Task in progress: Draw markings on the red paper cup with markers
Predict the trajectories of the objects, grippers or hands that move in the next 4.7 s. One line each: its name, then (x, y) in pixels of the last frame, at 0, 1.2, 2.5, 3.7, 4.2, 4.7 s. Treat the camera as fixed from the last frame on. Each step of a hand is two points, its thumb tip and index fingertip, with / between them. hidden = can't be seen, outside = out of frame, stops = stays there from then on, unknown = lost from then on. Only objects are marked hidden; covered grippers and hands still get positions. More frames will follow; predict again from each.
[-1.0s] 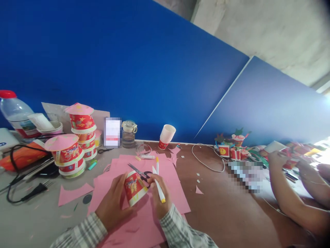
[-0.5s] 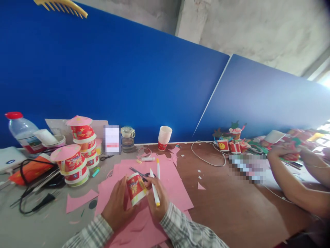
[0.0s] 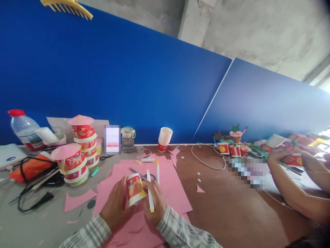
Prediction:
white marker with yellow end: (151, 192) (156, 187) (152, 183) (144, 179) stops
left hand: (137, 203)/(126, 176) (137, 210)/(128, 176) (139, 209)/(129, 177) stops
right hand: (147, 198)/(143, 184) (155, 189)/(149, 183) (151, 189)/(147, 174) (151, 185)/(147, 172) (137, 159)/(136, 156) (143, 161)/(141, 158)

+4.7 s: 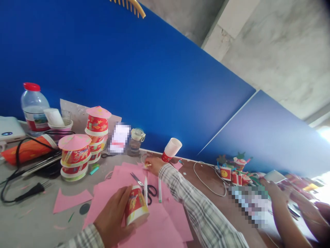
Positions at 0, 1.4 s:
right hand: (147, 168)/(145, 164) (151, 180)/(142, 179)

